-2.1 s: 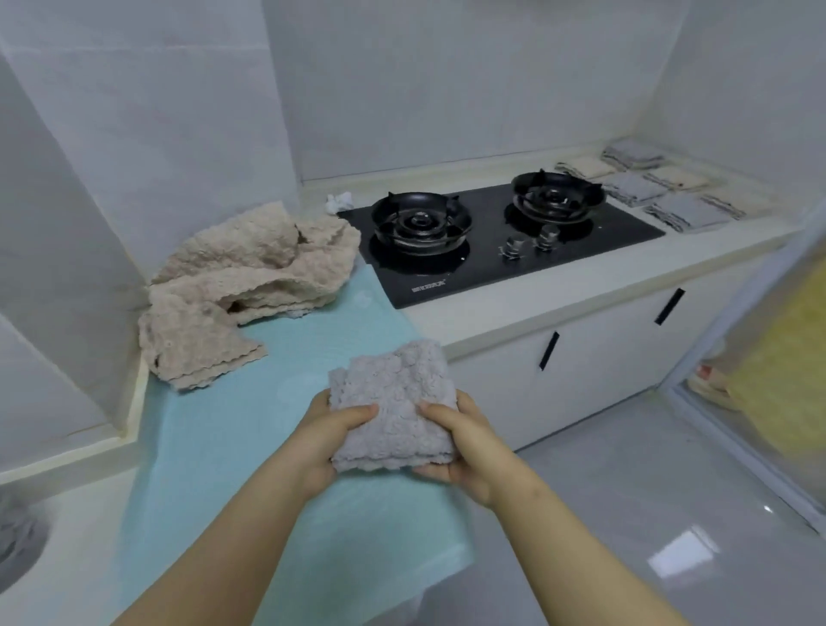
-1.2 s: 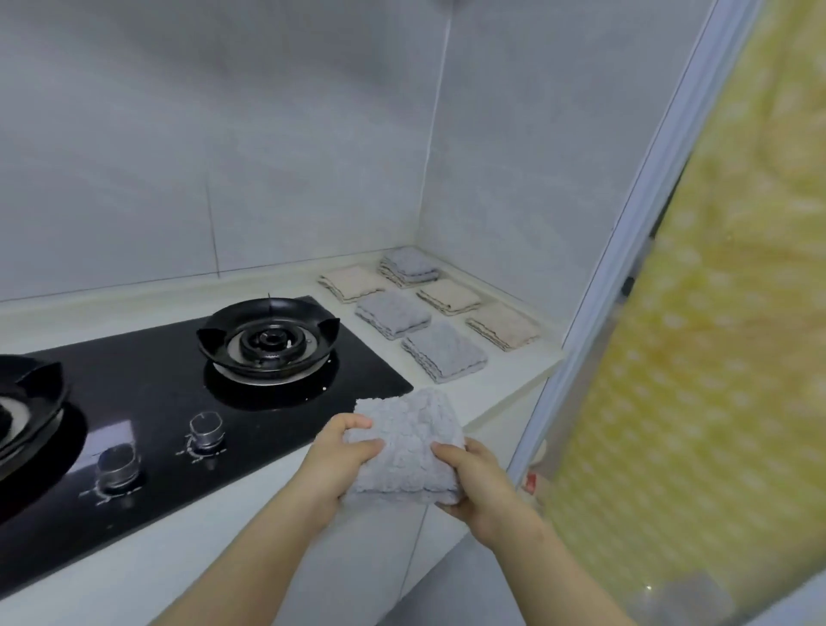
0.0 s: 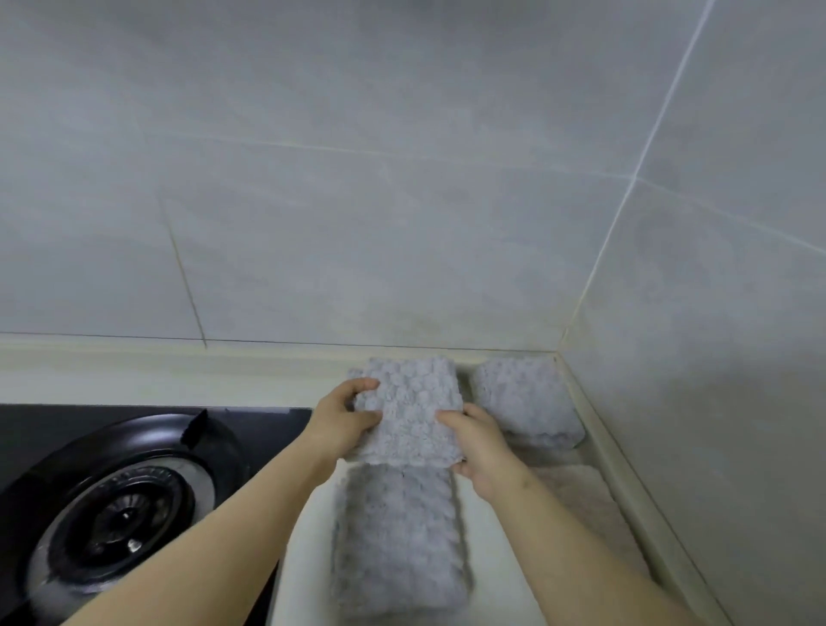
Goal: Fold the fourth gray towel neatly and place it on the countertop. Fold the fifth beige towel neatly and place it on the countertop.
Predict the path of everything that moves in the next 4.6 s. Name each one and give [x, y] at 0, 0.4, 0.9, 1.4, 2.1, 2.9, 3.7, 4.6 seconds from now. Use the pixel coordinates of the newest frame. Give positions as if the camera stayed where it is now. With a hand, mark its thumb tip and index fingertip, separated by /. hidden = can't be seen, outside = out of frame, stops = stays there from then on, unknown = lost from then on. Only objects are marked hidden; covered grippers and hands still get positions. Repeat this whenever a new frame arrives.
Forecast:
gray towel: [405, 410] [401, 388] [403, 386] [404, 387] [298, 509] hidden hidden hidden
left hand: [377, 410]/[380, 384] [372, 401]/[374, 381] [376, 399]/[378, 379] [384, 389]/[367, 377] outside unknown
right hand: [435, 414]/[433, 409] [422, 398]/[428, 391] [425, 402]/[436, 382] [430, 385]/[441, 378] outside unknown

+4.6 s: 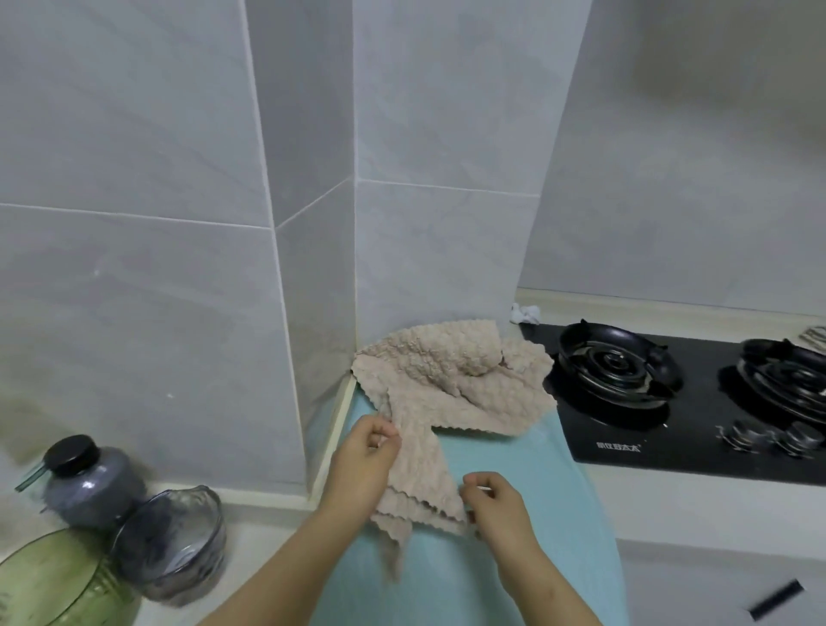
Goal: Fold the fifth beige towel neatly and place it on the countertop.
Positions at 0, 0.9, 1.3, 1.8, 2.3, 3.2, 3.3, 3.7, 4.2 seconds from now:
beige towel: [416, 465] [432, 496] [430, 515] [427, 532] [430, 520] [441, 475] [450, 475] [433, 576] [429, 601]
left hand: [395, 436]/[399, 436] [428, 549]/[418, 555] [397, 549]/[395, 557] [366, 511]/[371, 531] [409, 562]/[397, 501] [371, 513]/[354, 496] [385, 527]/[367, 508] [365, 622]/[376, 590] [382, 536]/[371, 495]
right hand: [462, 489]/[456, 483] [460, 560]/[457, 556] [460, 599]/[465, 618] [463, 616]/[477, 565] [476, 574]/[460, 549] [525, 559]/[512, 525] [527, 557]/[525, 525] [507, 621]/[474, 622] [459, 554]/[467, 503]

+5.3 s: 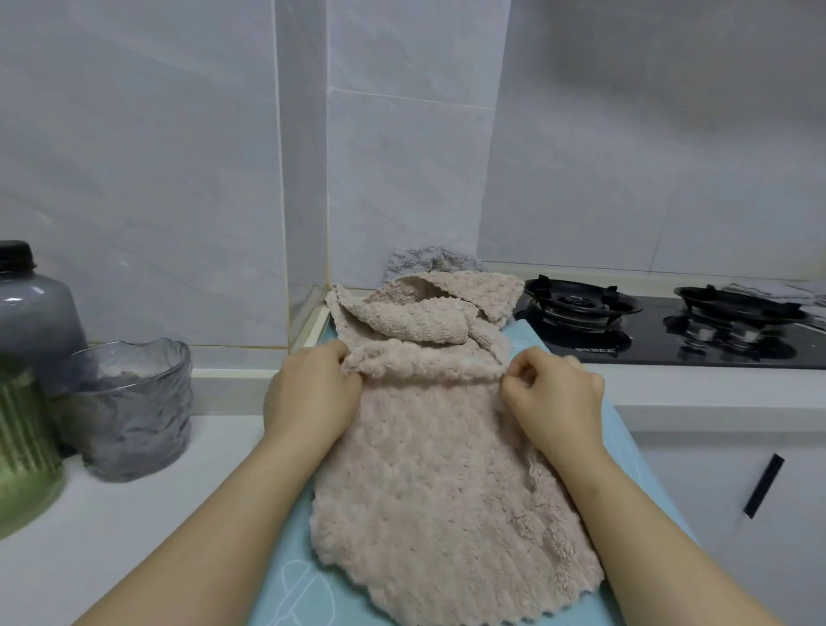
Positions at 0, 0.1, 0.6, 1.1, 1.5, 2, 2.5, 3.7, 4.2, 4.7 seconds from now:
beige towel: [441, 484] [444, 475] [445, 478] [456, 483] [469, 464] [485, 590] [491, 518] [443, 442] [441, 441] [449, 424]
left hand: [347, 361]/[347, 364] [348, 351]/[356, 346] [379, 389]/[388, 385] outside/[433, 563] [330, 505]/[354, 484] [309, 614]/[288, 609] [304, 429]/[310, 446] [354, 383]/[351, 384] [338, 380]/[352, 360] [353, 420]/[366, 406]
right hand: [518, 373]/[507, 374] [528, 350]/[518, 351] [543, 397]/[538, 381] [545, 589]/[534, 511] [639, 521]/[612, 515] [712, 586]/[704, 619] [699, 507]/[688, 516] [547, 395]/[537, 381] [537, 378]/[536, 364] [569, 393]/[561, 362]

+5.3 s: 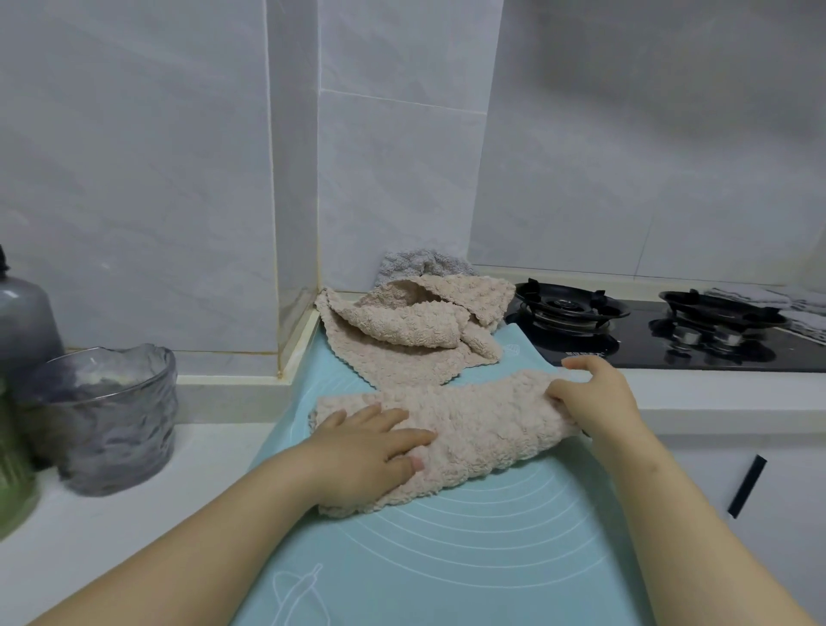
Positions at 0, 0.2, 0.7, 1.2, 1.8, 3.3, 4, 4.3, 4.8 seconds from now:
beige towel: [445, 435] [425, 434] [399, 439] [390, 452] [389, 443] [410, 455] outside outside outside
left hand: [422, 450]/[436, 422] [381, 345]/[383, 350] [359, 389]/[370, 375] [386, 408]/[365, 399] [377, 418]/[358, 391] [398, 463]/[377, 463] outside outside outside
right hand: [550, 389]/[555, 365] [502, 350]/[501, 319] [447, 360]/[435, 358] [394, 404]/[393, 375] [417, 411]/[447, 417] [456, 482]/[458, 454] outside outside outside

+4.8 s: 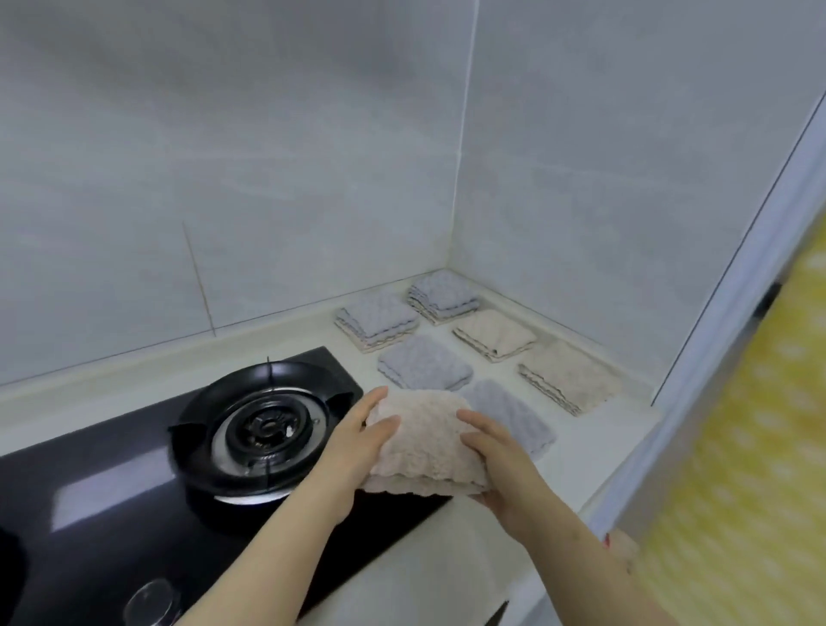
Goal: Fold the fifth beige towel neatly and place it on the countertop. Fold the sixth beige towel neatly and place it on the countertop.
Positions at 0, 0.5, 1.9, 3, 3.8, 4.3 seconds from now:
beige towel: [421, 440] [505, 309] [525, 294] hidden hidden hidden
left hand: [397, 413]/[389, 380] [452, 327]/[427, 314] [495, 333]/[481, 316] outside unknown
right hand: [464, 435]/[451, 414] [497, 334]/[494, 320] [517, 331]/[499, 315] outside unknown

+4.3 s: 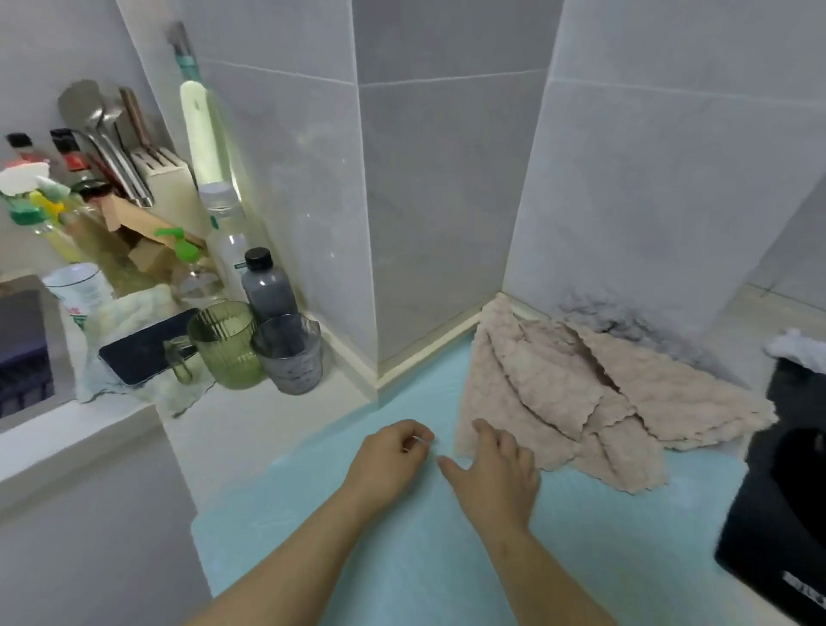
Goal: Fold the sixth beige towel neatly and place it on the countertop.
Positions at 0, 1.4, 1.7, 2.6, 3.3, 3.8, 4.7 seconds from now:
beige towel: [549, 400] [395, 476] [398, 474] [390, 492] [382, 464] [395, 582] [460, 544]
left hand: [420, 439]/[435, 438] [294, 508]/[308, 504] [304, 472]/[329, 449] [290, 516]/[307, 490] [264, 560]/[303, 517] outside [390, 392]/[398, 401]
right hand: [445, 446]/[478, 412] [352, 570]/[353, 586] [341, 569]/[345, 585] [338, 582]/[338, 604] [359, 566]/[376, 542] outside [559, 603]/[559, 596]

